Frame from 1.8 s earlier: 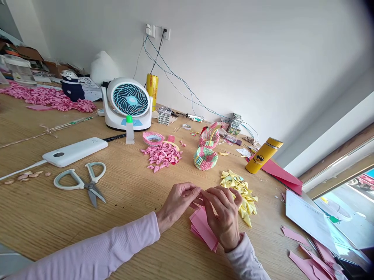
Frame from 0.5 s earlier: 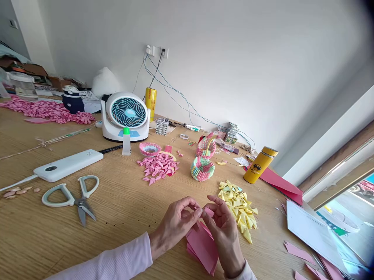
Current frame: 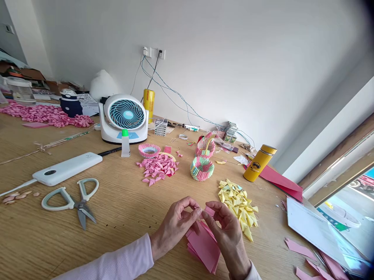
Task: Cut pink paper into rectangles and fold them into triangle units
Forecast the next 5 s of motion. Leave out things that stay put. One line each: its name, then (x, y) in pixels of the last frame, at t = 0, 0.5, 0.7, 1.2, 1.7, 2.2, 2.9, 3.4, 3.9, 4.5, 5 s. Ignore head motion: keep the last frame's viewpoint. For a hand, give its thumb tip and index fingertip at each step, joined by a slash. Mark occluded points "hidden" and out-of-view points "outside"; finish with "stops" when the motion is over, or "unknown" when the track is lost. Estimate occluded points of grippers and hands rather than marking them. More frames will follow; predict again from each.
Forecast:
small folded pink paper: (206, 211) (200, 212) (200, 210) (198, 213) (203, 212) (202, 214) (199, 212) (202, 207) stops
left hand: (204, 210)/(200, 215) (205, 209)/(202, 213) (207, 211)/(201, 214) (207, 212)/(203, 215) (205, 209)/(202, 217) (205, 211)/(203, 215) (206, 214)/(204, 215) (208, 215)/(204, 213) (204, 208)/(202, 210) (206, 215)/(205, 213) (207, 217)/(203, 214)
right hand: (203, 214)/(206, 206) (206, 213)/(205, 214) (206, 214)/(204, 214) (205, 216)/(203, 217) (205, 216)/(205, 211) (209, 214)/(209, 206) (208, 213)/(209, 205) (212, 211)/(210, 208) (206, 214)/(207, 208) (206, 219)/(201, 216) (204, 218)/(203, 217)

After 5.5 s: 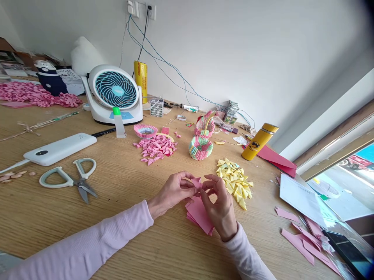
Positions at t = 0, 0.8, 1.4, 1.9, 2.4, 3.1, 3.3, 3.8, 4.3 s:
left hand: (203, 189)/(197, 181) (203, 180)/(200, 182) (201, 184)/(200, 186) (200, 185)/(199, 187) (197, 188)/(201, 187) (201, 185)/(199, 186) (202, 185)/(200, 187) (203, 186)/(201, 188) (202, 187)/(201, 190)
right hand: (203, 190)/(205, 178) (203, 183)/(202, 183) (200, 186)/(199, 189) (200, 185)/(198, 189) (202, 186)/(199, 189) (203, 184)/(199, 189) (203, 185)/(199, 190) (202, 186)/(200, 192) (202, 187)/(201, 195)

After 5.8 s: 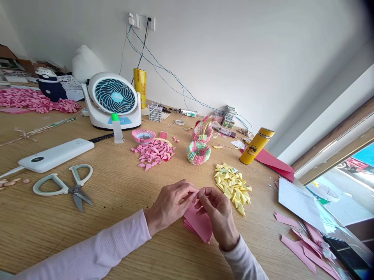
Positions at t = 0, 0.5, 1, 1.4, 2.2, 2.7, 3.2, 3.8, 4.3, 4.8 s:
small folded pink paper: (196, 194) (197, 193) (195, 190) (196, 189) (194, 189) (191, 186) (193, 188) (194, 190) (193, 190) (197, 194)

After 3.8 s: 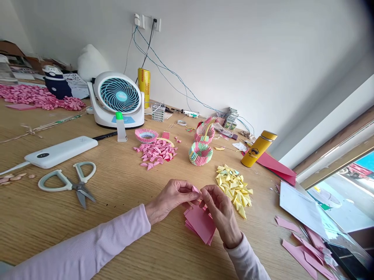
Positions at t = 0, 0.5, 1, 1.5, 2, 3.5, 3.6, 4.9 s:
small folded pink paper: (196, 191) (195, 191) (199, 195) (197, 194) (198, 198) (195, 195) (195, 195) (201, 196)
left hand: (203, 196)/(200, 197) (202, 196)/(201, 195) (202, 191)/(202, 196) (203, 193)/(195, 194) (201, 193)/(196, 194) (194, 191)/(194, 193) (194, 192)/(194, 193) (204, 193)/(203, 195)

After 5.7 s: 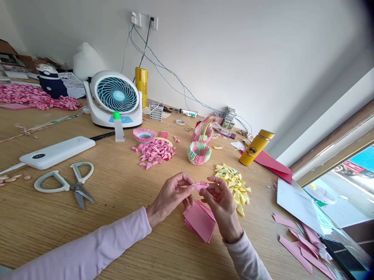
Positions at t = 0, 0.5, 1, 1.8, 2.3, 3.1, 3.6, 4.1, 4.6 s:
left hand: (199, 186)/(194, 187) (202, 189)/(199, 188) (200, 187)/(198, 191) (200, 188)/(199, 191) (198, 190)/(197, 188) (200, 191)/(198, 190) (199, 195)/(200, 193) (197, 188)/(196, 188) (195, 187)/(195, 188)
right hand: (201, 190)/(207, 181) (201, 191)/(206, 183) (198, 194)/(202, 186) (196, 192)/(200, 189) (200, 190)/(193, 188) (197, 192)/(194, 193) (200, 193)/(200, 190) (195, 189)/(199, 185) (197, 185)/(197, 189)

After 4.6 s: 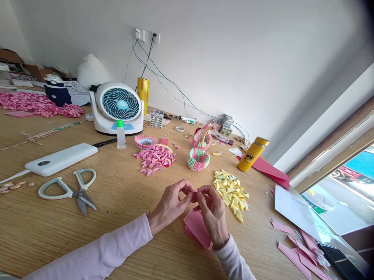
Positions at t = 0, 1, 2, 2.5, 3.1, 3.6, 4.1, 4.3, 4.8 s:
small folded pink paper: (195, 195) (194, 196) (197, 199) (196, 200) (196, 199) (198, 199) stops
left hand: (195, 193)/(195, 194) (197, 190)/(195, 193) (199, 191)/(199, 195) (197, 193)/(195, 195) (198, 192)/(196, 197) (200, 197)/(198, 202) (199, 201)/(197, 207) (201, 200)/(198, 206) (203, 202)/(200, 203)
right hand: (197, 191)/(197, 195) (198, 193)/(195, 192) (202, 194)/(198, 194) (200, 197)/(196, 196) (200, 197)/(196, 197) (202, 195)/(198, 195) (200, 197)/(200, 202) stops

